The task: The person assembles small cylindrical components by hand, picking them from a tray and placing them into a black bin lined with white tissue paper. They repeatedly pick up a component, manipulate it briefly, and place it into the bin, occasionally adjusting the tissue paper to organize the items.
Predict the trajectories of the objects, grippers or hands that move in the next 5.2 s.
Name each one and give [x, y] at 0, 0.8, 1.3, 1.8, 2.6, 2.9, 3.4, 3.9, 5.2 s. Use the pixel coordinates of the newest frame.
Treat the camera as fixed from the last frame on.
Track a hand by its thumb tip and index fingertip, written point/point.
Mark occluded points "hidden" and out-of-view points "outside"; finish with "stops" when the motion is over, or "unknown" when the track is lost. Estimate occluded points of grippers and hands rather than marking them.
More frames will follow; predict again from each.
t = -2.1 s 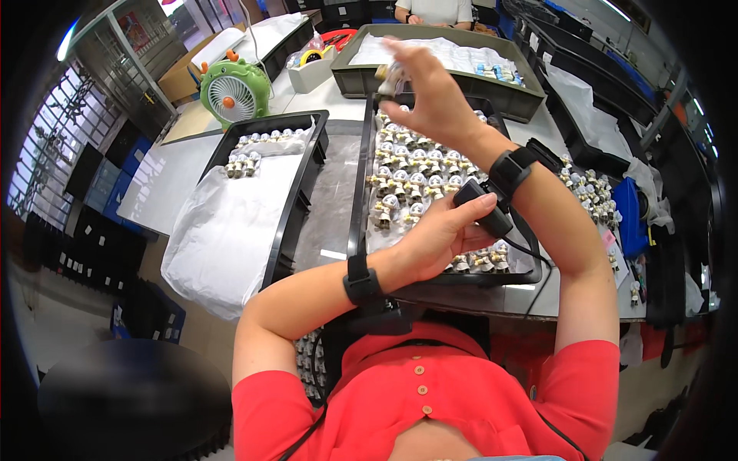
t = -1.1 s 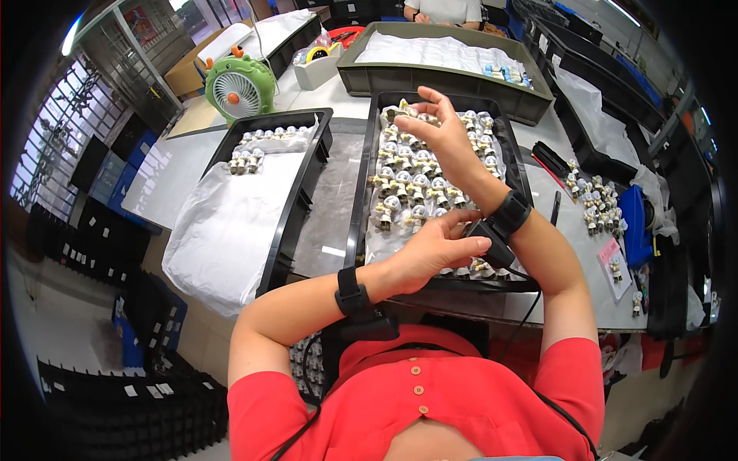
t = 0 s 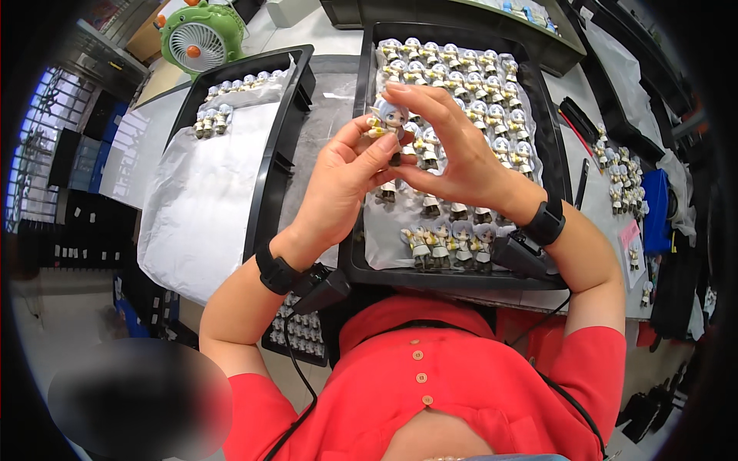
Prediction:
small white-haired figurine: [390, 127] [375, 121] [378, 124] [382, 125] [390, 137] [385, 138] [386, 131] [382, 131] [376, 110]
left hand: [384, 134]/[393, 119] [385, 130]/[386, 95] [362, 121]/[383, 96] [365, 119]/[385, 100] [364, 129]/[385, 114] [398, 151]/[399, 117] [395, 152]/[399, 106] [361, 115]/[401, 107] [378, 130]/[357, 88]
right hand: [403, 159]/[390, 88] [407, 165]/[404, 88] [405, 166]/[411, 78] [404, 164]/[410, 67] [402, 174]/[399, 89] [401, 177]/[393, 108] [399, 176]/[403, 92] [399, 182]/[401, 82] [407, 144]/[404, 136]

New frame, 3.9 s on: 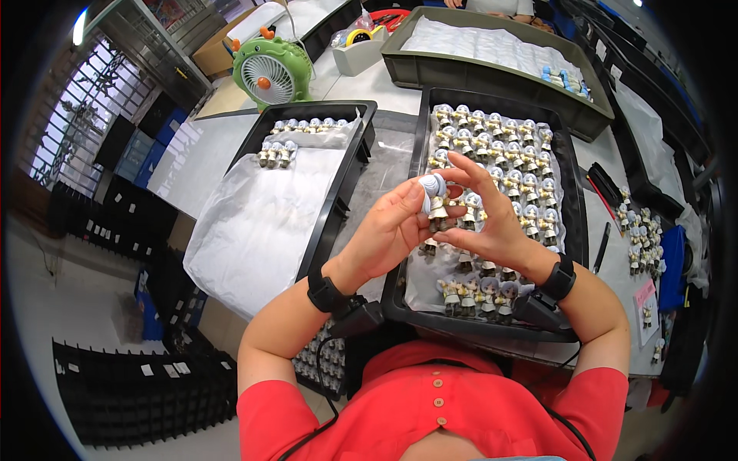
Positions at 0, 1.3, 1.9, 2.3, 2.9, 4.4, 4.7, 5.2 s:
small white-haired figurine: [435, 199] [433, 179] [440, 182] [291, 150] [304, 151] [298, 155] stops
small white-haired figurine: [429, 245] [429, 245] [429, 245] [429, 245] [429, 245] [438, 199] stops
left hand: [417, 180]/[449, 175] [429, 193]/[414, 154] [447, 189]/[429, 158] [298, 146]/[289, 139] [305, 154]/[299, 147] [450, 220]/[440, 171] [446, 208]/[440, 171] [403, 205]/[391, 147]
right hand: [440, 238]/[451, 155] [450, 207]/[449, 199] [442, 225]/[440, 212] [463, 178]/[458, 170] [466, 187]/[462, 181] [445, 227]/[447, 162] [444, 228]/[445, 161] [444, 226]/[447, 155]

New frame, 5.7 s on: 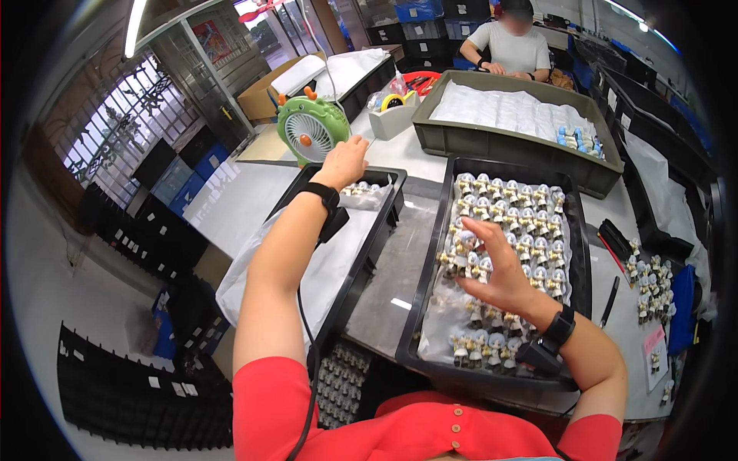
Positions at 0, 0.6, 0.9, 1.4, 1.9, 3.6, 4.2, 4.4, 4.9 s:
small white-haired figurine: [464, 250] [462, 261] [460, 261] [458, 263] [473, 282] [487, 274] stops
green desk fan with orange antlers: [314, 130] [311, 129] [308, 128] [319, 126] [313, 130] [313, 127] [324, 130] stops
left hand: [364, 163]/[364, 146] [340, 130]/[343, 116] [336, 132]/[333, 122] [330, 133]/[331, 121] [281, 134]/[283, 124] [292, 122]/[277, 111] [324, 126]/[312, 143] [328, 115]/[311, 114] [310, 99]/[316, 81]
right hand: [465, 279]/[465, 221] [464, 287]/[464, 228] [460, 288]/[461, 229] [460, 289]/[460, 230] [470, 303]/[479, 245] [485, 283]/[490, 252] stops

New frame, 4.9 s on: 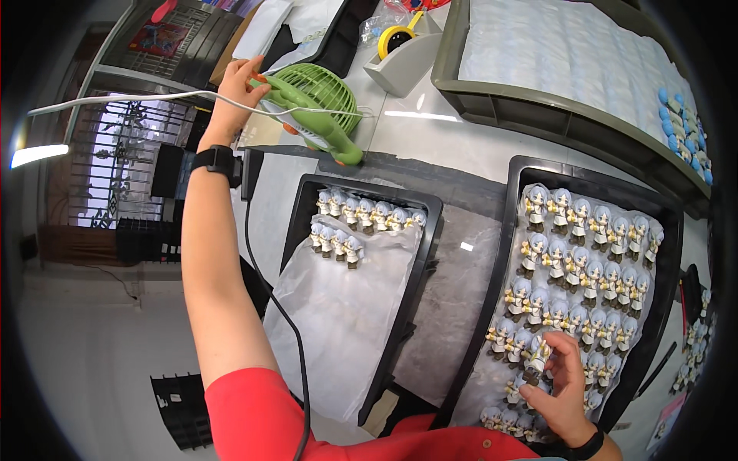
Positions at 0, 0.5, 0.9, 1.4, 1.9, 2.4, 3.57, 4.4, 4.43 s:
small white-haired figurine: [537, 357] [535, 359] [535, 360] [533, 357] [533, 354] [512, 379] [495, 369] stops
left hand: [267, 88]/[263, 57] [261, 91]/[256, 84] [265, 95]/[258, 91] [264, 78]/[257, 72] [275, 68]/[267, 53] [308, 139]/[293, 100] [430, 355]/[430, 326] [494, 384]/[498, 334] [494, 386]/[498, 336]
right hand: [522, 394]/[547, 336] [520, 395]/[546, 338] [520, 395]/[543, 339] [519, 391]/[542, 337] [518, 388]/[542, 335] [499, 406]/[519, 364] [494, 380]/[516, 352] [496, 379]/[511, 367] [496, 379]/[511, 369]

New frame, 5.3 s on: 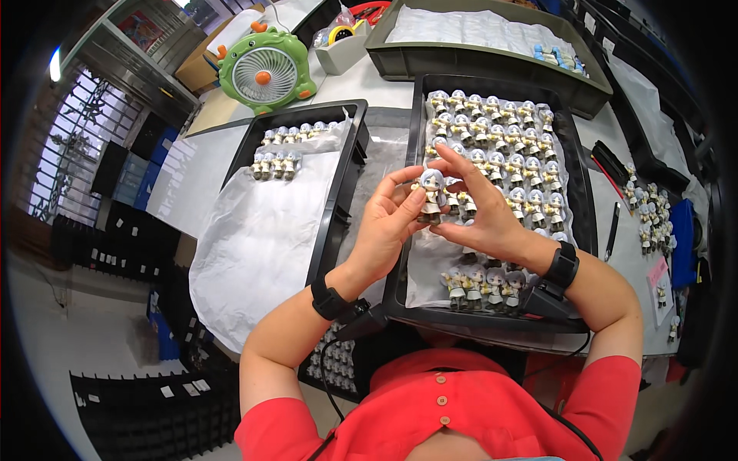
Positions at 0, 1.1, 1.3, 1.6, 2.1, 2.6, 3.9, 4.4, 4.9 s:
small white-haired figurine: [430, 196] [429, 202] [428, 200] [419, 193] [413, 190] [422, 182] [306, 157] [305, 160] [302, 164]
left hand: [419, 188]/[424, 170] [419, 198]/[440, 172] [419, 196]/[440, 172] [407, 184]/[431, 165] [404, 180]/[413, 170] [423, 187]/[417, 158] [309, 159]/[301, 152] [336, 134]/[333, 126] [430, 195]/[418, 153]
right hand: [438, 225]/[440, 144] [432, 239]/[439, 151] [432, 237]/[435, 156] [435, 229]/[437, 155] [440, 220]/[440, 163] [445, 211]/[442, 155] [449, 202]/[436, 169] [455, 202]/[449, 170] [446, 213]/[446, 132]

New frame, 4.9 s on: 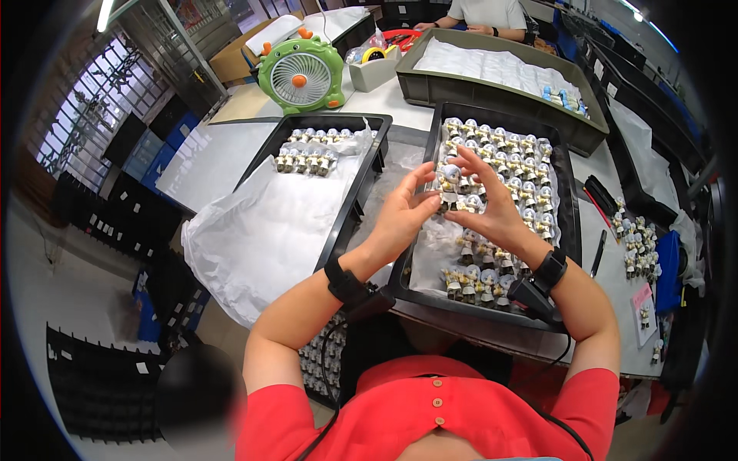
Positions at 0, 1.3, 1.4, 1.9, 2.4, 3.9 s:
small white-haired figurine: [450, 188] [440, 201] [441, 200] [441, 195] [454, 190] [453, 194]
left hand: [440, 198]/[433, 165] [431, 190]/[436, 175] [429, 187]/[436, 176] [443, 208]/[430, 172] [452, 216]/[441, 168] [449, 208]/[440, 178]
right hand: [451, 218]/[460, 147] [441, 234]/[454, 154] [441, 233]/[453, 154] [452, 222]/[446, 161] [472, 209]/[448, 162] [469, 201]/[449, 168]

